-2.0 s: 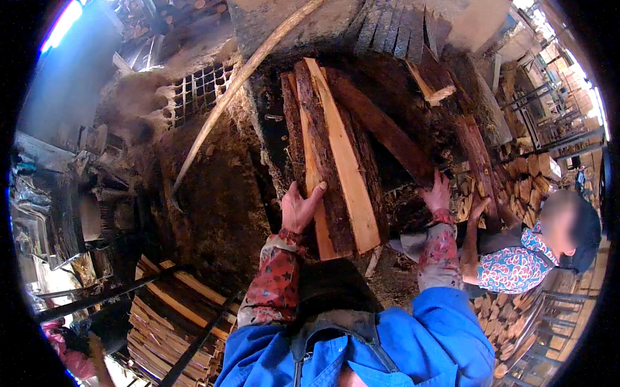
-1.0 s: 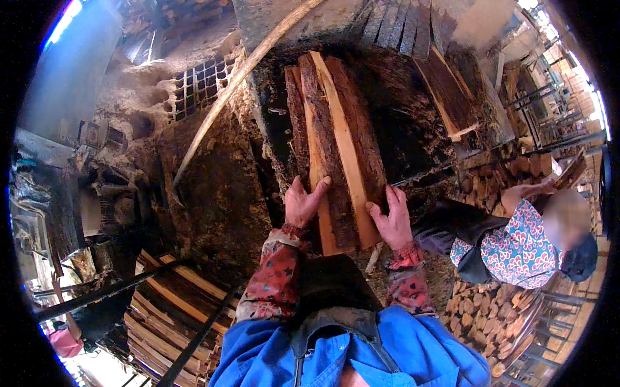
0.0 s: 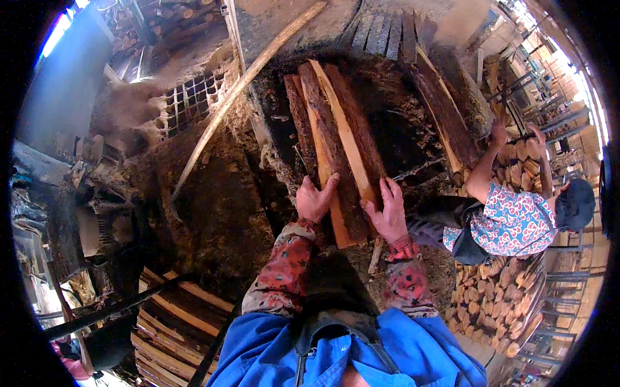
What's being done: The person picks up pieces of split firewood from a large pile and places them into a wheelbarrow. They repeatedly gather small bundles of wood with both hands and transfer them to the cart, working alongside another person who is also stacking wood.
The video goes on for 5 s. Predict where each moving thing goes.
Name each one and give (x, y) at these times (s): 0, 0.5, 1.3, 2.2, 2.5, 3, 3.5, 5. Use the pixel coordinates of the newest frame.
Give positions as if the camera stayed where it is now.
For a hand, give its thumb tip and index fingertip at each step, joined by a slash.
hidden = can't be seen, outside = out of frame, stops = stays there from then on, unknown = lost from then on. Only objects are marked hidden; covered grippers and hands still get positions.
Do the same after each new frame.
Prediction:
reddish bark slab: hidden hidden (373, 144) (358, 141) (356, 141) (357, 142) (356, 143) hidden
right hand: (364, 203)/(384, 181) (362, 202)/(383, 178) (397, 194)/(403, 185) (368, 195)/(382, 173) (367, 196)/(382, 176) (367, 198)/(381, 177) (367, 197)/(381, 176) (395, 170)/(402, 153)

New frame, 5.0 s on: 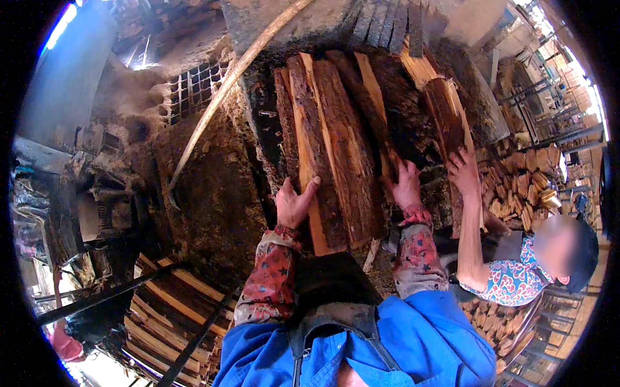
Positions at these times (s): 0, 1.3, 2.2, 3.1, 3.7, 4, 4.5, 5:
bundle of bark-covered wood slabs: (327, 153) (328, 154) (329, 154) (327, 160) (335, 154) (335, 152) (335, 147) (345, 147)
narrow dark wood slab: (368, 114) (377, 140) hidden hidden hidden hidden hidden hidden
pale flat wood plank: hidden (395, 123) (391, 141) (369, 139) hidden hidden hidden hidden
bark slab with yellow patch: hidden hidden hidden (375, 89) (363, 98) (363, 95) (417, 102) (383, 126)
left hand: (316, 181)/(296, 181) (316, 182)/(302, 184) (317, 182)/(301, 185) (315, 183)/(299, 183) (317, 183)/(301, 192) (321, 183)/(303, 193) (324, 179)/(305, 189) (328, 179)/(310, 183)
right hand: (391, 176)/(399, 158) (414, 176)/(427, 164) (396, 155)/(397, 153) (365, 159)/(384, 145) (391, 101)/(392, 102) (397, 87)/(402, 88) (453, 80)/(448, 75) (391, 127)/(403, 123)

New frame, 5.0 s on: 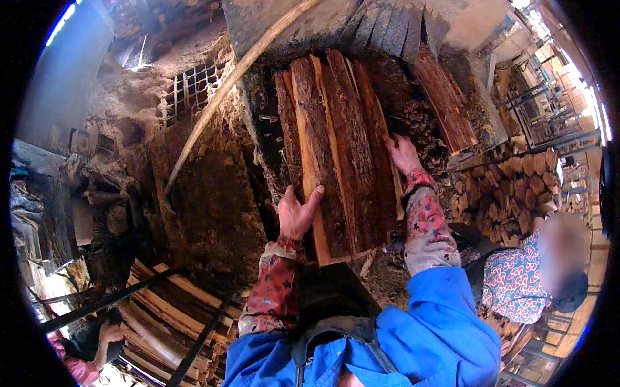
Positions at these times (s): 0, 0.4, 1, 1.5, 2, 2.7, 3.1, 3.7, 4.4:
bundle of bark-covered wood slabs: (337, 157) (339, 163) (324, 216) (322, 215) (326, 224) (309, 230) (301, 262) (304, 335) outside
left hand: (319, 190)/(302, 193) (324, 199)/(310, 194) (296, 261)/(293, 253) (291, 256)/(302, 246) (325, 270)/(300, 271) (320, 312)/(299, 277) (334, 335)/(306, 303) outside/(324, 361) outside
right hand: (384, 136)/(396, 132) (384, 145)/(394, 142) (381, 214)/(377, 209) (371, 212)/(364, 210) (375, 214)/(363, 214) (369, 211)/(350, 210) (352, 229)/(334, 227) (347, 295)/(331, 289) outside

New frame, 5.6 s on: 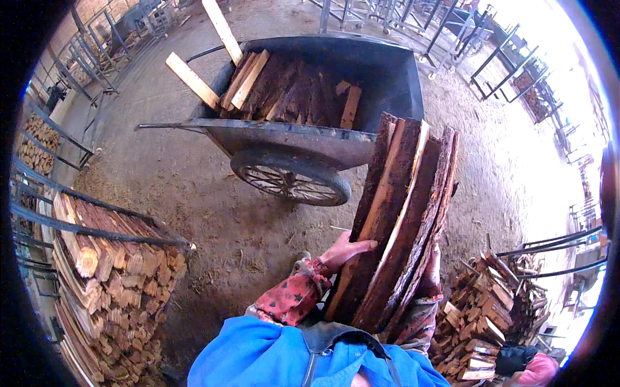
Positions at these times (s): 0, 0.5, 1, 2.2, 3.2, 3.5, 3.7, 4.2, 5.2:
bundle of bark-covered wood slabs: (397, 223) (367, 152) (348, 105) (338, 84) hidden hidden hidden hidden hidden
left hand: (376, 243)/(377, 236) (349, 164)/(348, 165) (329, 105)/(333, 113) (340, 140)/(337, 131) (348, 119)/(335, 122) (345, 118)/(334, 123) (345, 116)/(329, 118) (330, 168)/(326, 146) (376, 341)/(375, 335)
right hand: (439, 242)/(421, 236) (403, 164)/(390, 166) (387, 106)/(374, 109) (314, 178)/(322, 179) (284, 295)/(279, 297) (277, 290)/(272, 292) (277, 296)/(273, 297) (268, 334)/(263, 332) (260, 348)/(259, 343)

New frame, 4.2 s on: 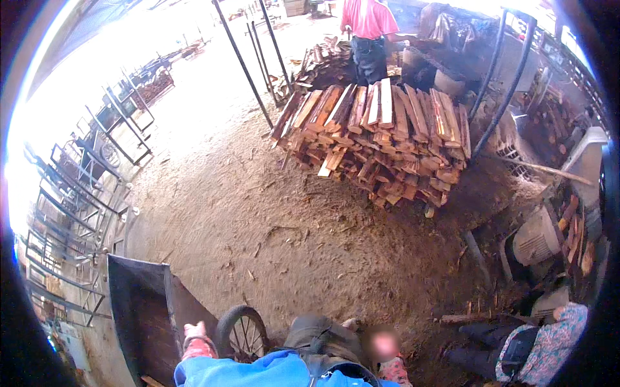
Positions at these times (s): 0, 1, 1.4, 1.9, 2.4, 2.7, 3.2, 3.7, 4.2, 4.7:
pale tapered wood plank: hidden hidden hidden hidden hidden (572, 212) (572, 212) (570, 210) (572, 214) (564, 199)
left hand: (202, 325)/(190, 328) (352, 239)/(346, 243) (381, 250)/(374, 252) (387, 250)/(382, 251) (459, 205)/(456, 207) (501, 210)/(498, 212) (543, 216)/(539, 217) (550, 218)/(548, 217) (552, 230)/(550, 229) (552, 223)/(549, 223)
right hand: (374, 335)/(373, 339) (392, 336)/(389, 337) (412, 329)/(407, 331) (462, 294)/(460, 298) (487, 274)/(483, 279) (500, 261)/(495, 269) (566, 223)/(567, 225) (568, 232)/(574, 233) (565, 239)/(571, 241) (564, 236)/(570, 242)

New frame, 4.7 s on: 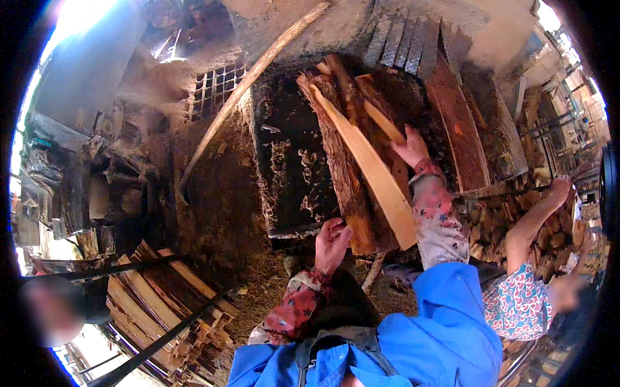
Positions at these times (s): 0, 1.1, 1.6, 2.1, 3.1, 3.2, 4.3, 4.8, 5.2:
bark slab with yellow tip: (339, 164) (294, 188) (295, 187) (296, 183) (295, 158) stops
pale tapered wood plank: (372, 166) (372, 166) (372, 166) (372, 166) (333, 182) stops
thin bark-backed wood strip: (383, 121) (358, 145) (354, 147) (370, 149) (372, 138) (386, 124) (346, 161) hidden hidden
pale flat wood plank: hidden (380, 122) (380, 122) (380, 122) (380, 122) (381, 125) (390, 145) (336, 143) (336, 141)
left hand: (349, 229)/(341, 221) (298, 221)/(305, 220) (317, 221)/(316, 210) (319, 218)/(318, 208) (331, 209)/(320, 197) (330, 207)/(318, 197) (325, 211)/(315, 201) (328, 209)/(319, 200) (325, 199)/(322, 192)
right hand: (389, 142)/(407, 124) (367, 212)/(374, 187) (369, 203)/(374, 192) (375, 209)/(382, 196) (376, 179)/(388, 172) (387, 174)/(397, 169) (395, 177)/(399, 174) (353, 208)/(365, 186) (351, 215)/(368, 187)

